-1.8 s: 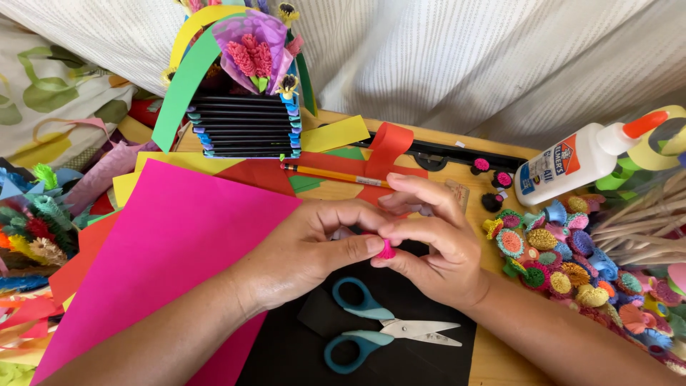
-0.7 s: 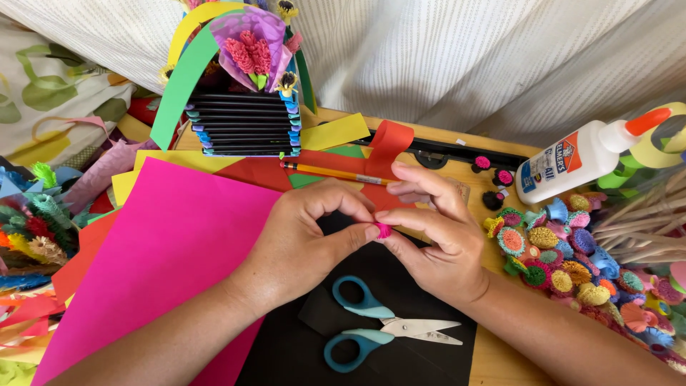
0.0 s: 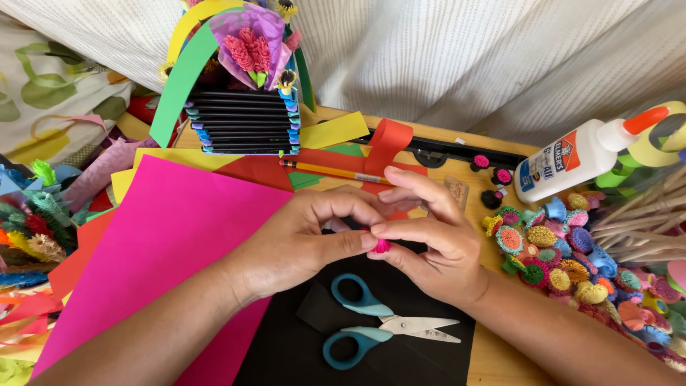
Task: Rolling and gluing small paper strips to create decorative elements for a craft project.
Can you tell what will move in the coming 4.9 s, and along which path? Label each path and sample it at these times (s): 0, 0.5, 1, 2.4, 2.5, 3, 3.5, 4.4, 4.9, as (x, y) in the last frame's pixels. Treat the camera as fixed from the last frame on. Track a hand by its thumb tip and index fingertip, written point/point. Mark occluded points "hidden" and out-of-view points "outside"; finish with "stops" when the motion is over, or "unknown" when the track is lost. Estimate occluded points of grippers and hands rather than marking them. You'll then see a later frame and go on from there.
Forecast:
small pink fringed paper roll: (381, 246) (382, 250) (385, 235) (386, 230) (386, 229) (379, 220) (372, 212) (370, 210) (374, 215)
left hand: (382, 240)/(387, 240) (380, 249)/(380, 235) (389, 236)/(377, 229) (381, 222)/(384, 223) (379, 217)/(379, 225) (383, 218)/(378, 221) (379, 214)/(373, 220) (380, 213)/(370, 220) (384, 232)/(391, 223)
right hand: (373, 250)/(376, 229) (375, 247)/(376, 227) (380, 234)/(380, 221) (400, 222)/(392, 195) (394, 224)/(390, 199) (384, 232)/(388, 210) (383, 231)/(383, 206) (381, 232)/(380, 216) (378, 223)/(377, 206)

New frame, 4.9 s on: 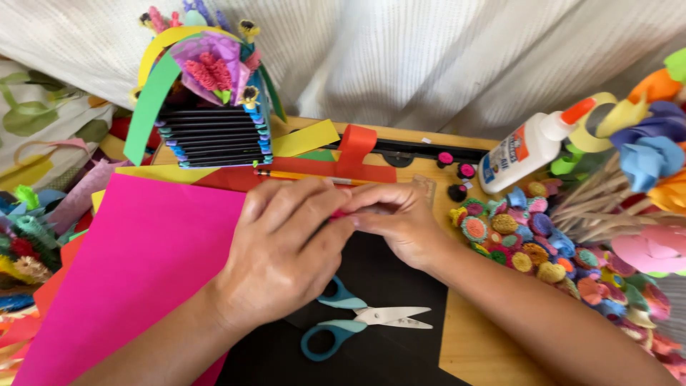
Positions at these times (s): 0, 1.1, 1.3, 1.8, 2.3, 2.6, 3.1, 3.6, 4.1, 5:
small pink fringed paper roll: (340, 214) hidden hidden hidden hidden (326, 230) (331, 222) (326, 232) stops
white glue bottle with orange cap: (525, 150) (525, 150) (539, 137) (543, 138) (531, 122) (403, 73) (304, 160) (299, 169) (292, 169) (294, 167)
left hand: (342, 229)/(350, 220) (481, 197)/(510, 207) (526, 186)/(548, 191) (548, 163)/(533, 115) (521, 125)/(538, 77) (393, 73)/(408, 5) (297, 164)/(290, 127) (310, 167)/(286, 125) (303, 165)/(283, 134) (304, 165)/(267, 137)
right hand: (349, 223)/(347, 207) (322, 210)/(317, 200) (352, 226)/(348, 216) (346, 241)/(342, 229) (334, 230)/(329, 219) (331, 236)/(328, 229) (335, 232)/(335, 171) (334, 241)/(329, 175) (331, 245)/(322, 183) (332, 242)/(321, 186)

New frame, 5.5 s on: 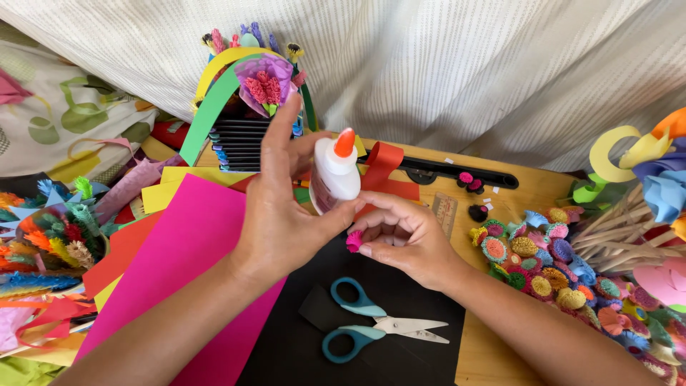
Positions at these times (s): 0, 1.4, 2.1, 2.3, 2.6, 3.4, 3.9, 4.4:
small pink fringed paper roll: (354, 241) (384, 201) (380, 212) stops
white glue bottle with orange cap: (336, 177) (236, 197) stops
left hand: (361, 201)/(296, 102) (367, 235)/(386, 167) (358, 248)/(374, 200) (356, 246)/(372, 208) (361, 249)/(376, 222) (362, 250)/(379, 226) (365, 250)/(392, 218) (363, 247)/(391, 220)
right hand: (362, 251)/(359, 197) (393, 212)/(403, 154) (393, 221)/(393, 171) (392, 224)/(393, 173) (393, 227)/(395, 174) (393, 222)/(393, 183) (396, 224)/(393, 185) (397, 222)/(395, 191)

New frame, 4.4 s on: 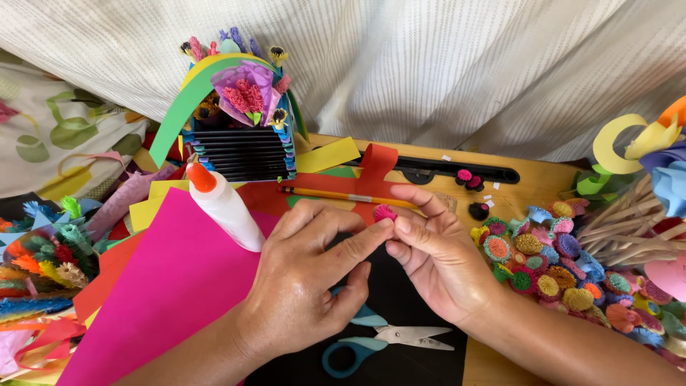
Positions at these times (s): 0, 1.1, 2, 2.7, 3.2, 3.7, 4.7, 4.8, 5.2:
small pink fringed paper roll: (384, 216) (370, 236) (368, 236) (370, 237) (367, 228) (365, 231) (363, 237) (363, 238) (365, 243)
left hand: (364, 254)/(391, 225) (366, 245)/(353, 212) (350, 247)/(357, 220) (354, 247)/(362, 219) (353, 247)/(371, 232) (350, 242)/(367, 227) (369, 252)/(375, 241) (368, 252)/(378, 240) (367, 253)/(382, 243)
right hand: (398, 223)/(395, 191) (382, 241)/(381, 213) (380, 240)/(381, 214) (383, 239)/(381, 210) (381, 241)/(382, 210) (380, 241)/(378, 212) (380, 250)/(374, 217) (381, 252)/(375, 218) (375, 255)/(375, 222)

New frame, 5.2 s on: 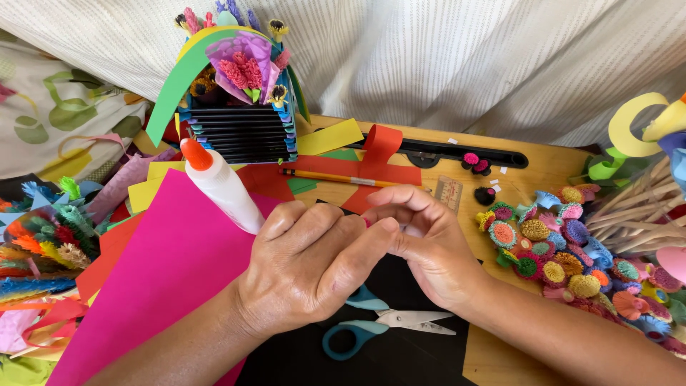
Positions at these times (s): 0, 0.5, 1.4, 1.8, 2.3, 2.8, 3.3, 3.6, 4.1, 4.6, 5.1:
small pink fringed paper roll: (368, 223) (367, 224) (367, 225) (364, 228) (366, 223) (365, 223) (368, 222) (366, 219) (370, 217) (373, 216) (377, 212)
left hand: (370, 232)/(385, 221) (368, 232)/(377, 217) (349, 217)/(367, 196) (350, 228)/(365, 187) (363, 225)/(347, 168) (363, 225)/(347, 168) (364, 224)/(340, 162) (350, 213)/(339, 163) (346, 233)/(381, 194) (348, 230)/(380, 194) (354, 230)/(387, 186)
right hand: (378, 236)/(378, 204) (375, 241)/(376, 206) (373, 243)/(378, 213) (370, 237)/(375, 236) (375, 238)/(384, 224) (376, 240)/(375, 223) (376, 237)/(373, 231) (376, 233)/(375, 222) (381, 224)/(381, 213) (381, 222)/(382, 211) (388, 214)/(389, 202)

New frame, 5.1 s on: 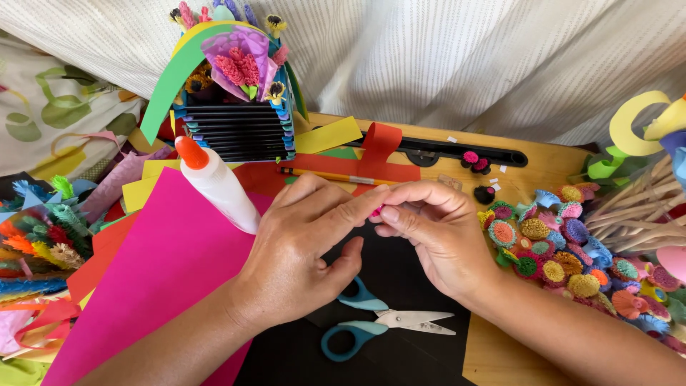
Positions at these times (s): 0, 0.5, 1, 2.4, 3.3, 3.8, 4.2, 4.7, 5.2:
small pink fringed paper roll: (376, 213) (378, 194) (378, 195) (366, 234) (364, 235) (369, 232) (369, 221) stops
left hand: (353, 232)/(388, 187) (352, 229)/(390, 195) (348, 225)/(387, 200) (347, 232)/(374, 205) (348, 225)/(365, 208) (351, 227)/(366, 196) (347, 220)/(340, 164) (358, 211)/(352, 164) (358, 214)/(349, 167)
right hand: (387, 215)/(389, 203) (393, 207)/(396, 194) (393, 208)/(395, 192) (376, 233)/(381, 210) (373, 241)/(378, 226) (367, 246)/(373, 228) (376, 228)/(379, 217) (381, 223)/(381, 213) (376, 227)/(377, 208)

